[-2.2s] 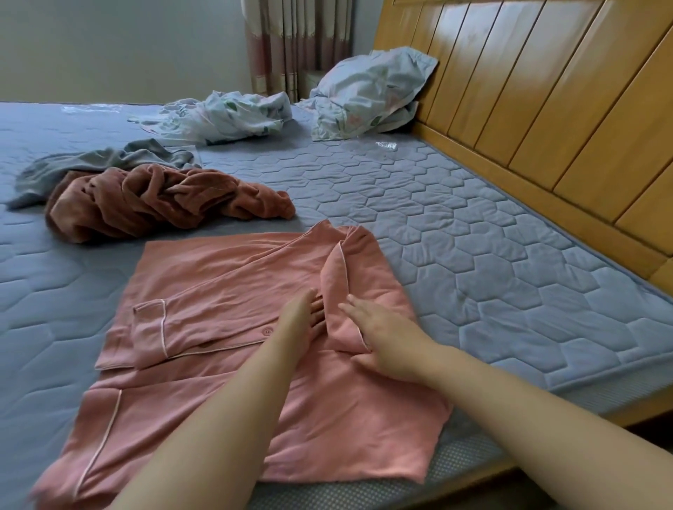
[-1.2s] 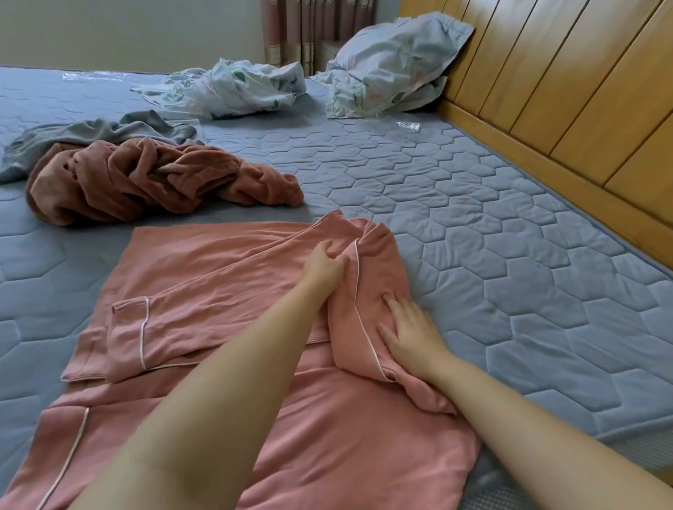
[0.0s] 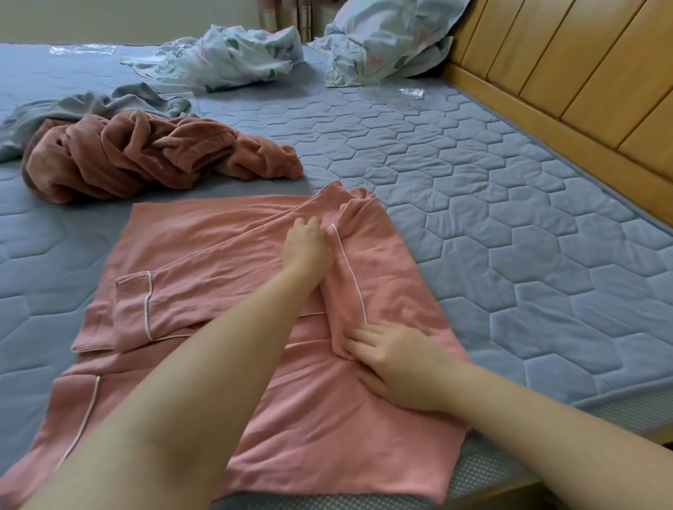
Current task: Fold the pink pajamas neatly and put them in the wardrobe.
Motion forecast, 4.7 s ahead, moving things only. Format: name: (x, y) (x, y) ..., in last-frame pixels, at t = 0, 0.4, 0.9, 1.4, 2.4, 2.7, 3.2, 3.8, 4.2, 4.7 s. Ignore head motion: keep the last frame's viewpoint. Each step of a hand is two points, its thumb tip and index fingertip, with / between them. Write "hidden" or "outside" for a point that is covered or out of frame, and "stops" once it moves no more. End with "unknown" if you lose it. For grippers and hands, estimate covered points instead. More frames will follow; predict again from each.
pink pajama top: (286, 342) (296, 345) (288, 340) (196, 361) (175, 358) (176, 362) (205, 357) (209, 357) (211, 350) (193, 351)
left hand: (330, 232)/(321, 231) (360, 276)/(360, 245) (339, 319)/(343, 284) (171, 310)/(190, 303) (85, 394)/(95, 382) (91, 351)/(88, 376) (111, 334)/(103, 349) (128, 345)/(117, 339) (109, 316)/(117, 304) (76, 327)/(92, 314)
right hand: (361, 360)/(351, 344) (394, 302)/(398, 286) (412, 313)/(405, 299) (201, 264)/(199, 259) (210, 363)/(217, 339) (185, 303)/(187, 300) (110, 234)/(150, 234) (197, 229)/(218, 207) (172, 195)/(203, 203) (108, 235)/(118, 217)

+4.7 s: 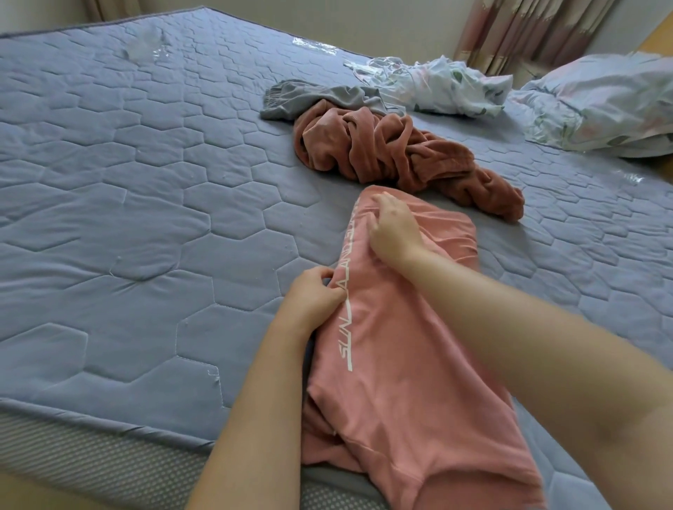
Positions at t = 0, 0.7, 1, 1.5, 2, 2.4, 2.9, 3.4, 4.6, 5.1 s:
pink pajama top: (410, 347) (410, 339) (413, 348) (416, 370) (400, 356) (387, 336) (531, 269) outside (581, 352) (540, 336)
left hand: (340, 282)/(346, 276) (378, 351)/(378, 309) (340, 363)/(320, 340) (296, 381)/(264, 338) (510, 456)/(453, 371) (455, 434)/(444, 373) (546, 337)/(545, 294) outside (450, 346)/(449, 340) (400, 334)/(394, 315)
right hand: (371, 213)/(375, 200) (444, 369)/(441, 328) (467, 396)/(465, 395) (478, 428)/(468, 441) (506, 367)/(506, 333) (475, 289)/(475, 306) (562, 219)/(565, 224) outside outside outside

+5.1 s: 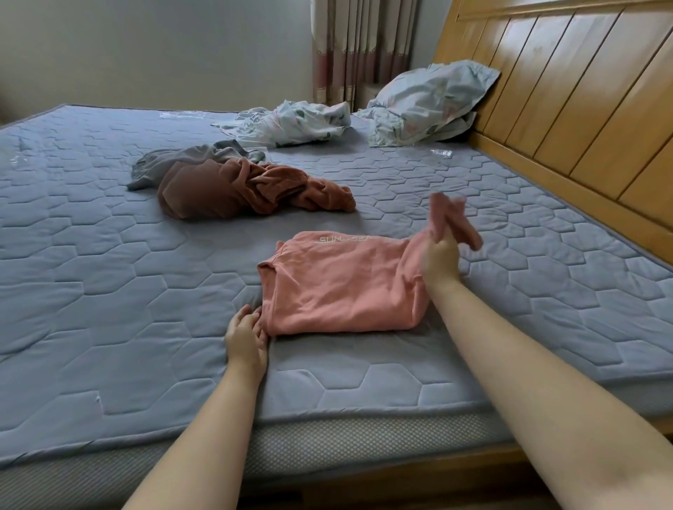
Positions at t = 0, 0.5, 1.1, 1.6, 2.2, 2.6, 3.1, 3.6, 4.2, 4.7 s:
pink pajama top: (352, 282) (322, 276) (327, 284) (329, 285) (333, 282) (325, 290) (329, 285) (328, 283) (339, 166) hidden
left hand: (258, 317)/(256, 306) (265, 296)/(255, 289) (292, 242)/(267, 231) (291, 250)/(282, 251) (317, 243)/(321, 239) (303, 276)/(296, 257) (287, 273)/(244, 257) (306, 289)/(302, 293) (362, 140)/(362, 149) unknown
right hand: (431, 227)/(446, 207) (317, 304)/(317, 291) (357, 259)/(368, 266) (361, 231)/(366, 235) (369, 235)/(368, 226) (340, 278)/(341, 258) (378, 274)/(391, 275) (361, 280)/(364, 293) (415, 213)/(448, 210) unknown

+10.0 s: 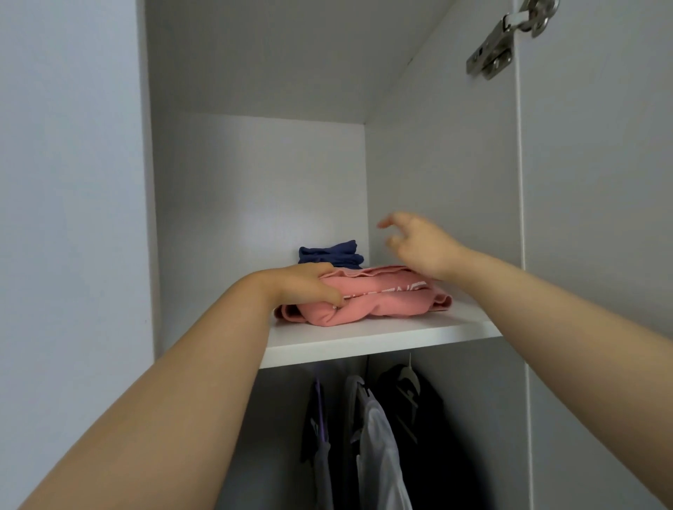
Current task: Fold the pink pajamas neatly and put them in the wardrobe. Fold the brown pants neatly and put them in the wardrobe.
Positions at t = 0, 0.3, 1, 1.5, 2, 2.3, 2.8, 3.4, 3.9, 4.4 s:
pink pajama top: (368, 294) (364, 301) (366, 287) (362, 283) (386, 281) (386, 281) (386, 281) hidden hidden hidden
left hand: (347, 302)/(341, 290) (317, 270)/(324, 281) (297, 306)/(285, 304) (302, 305)/(289, 303) (301, 311)/(284, 312) (262, 322)/(265, 320) unknown
right hand: (391, 241)/(378, 236) (338, 300)/(340, 266) (368, 312)/(362, 277) (344, 306)/(336, 274) (347, 306)/(347, 301) (334, 308)/(338, 325) outside unknown

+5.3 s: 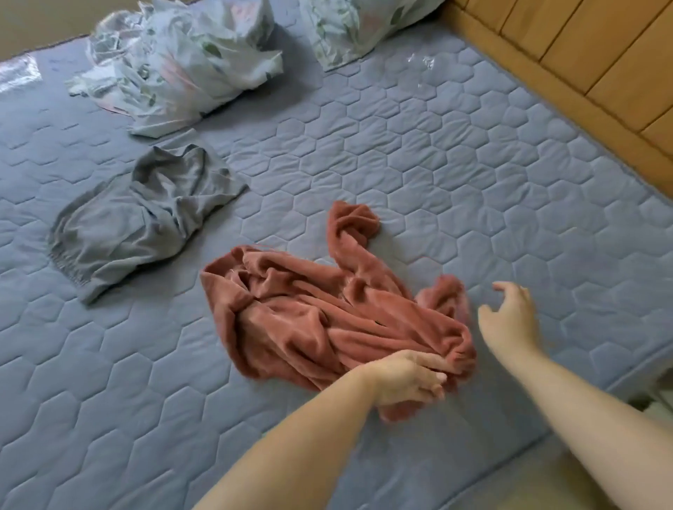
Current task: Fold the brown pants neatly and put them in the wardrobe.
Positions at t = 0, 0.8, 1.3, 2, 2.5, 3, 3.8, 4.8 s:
brown fleece pants: (331, 315) (386, 339) (662, 298) (525, 321) (533, 311) outside hidden hidden
left hand: (438, 385)/(454, 378) (503, 419)/(476, 336) outside (424, 367)/(391, 322) (474, 313)/(499, 290) unknown
right hand: (486, 308)/(495, 287) (510, 358)/(509, 347) outside (490, 418)/(497, 381) (549, 373)/(547, 341) unknown

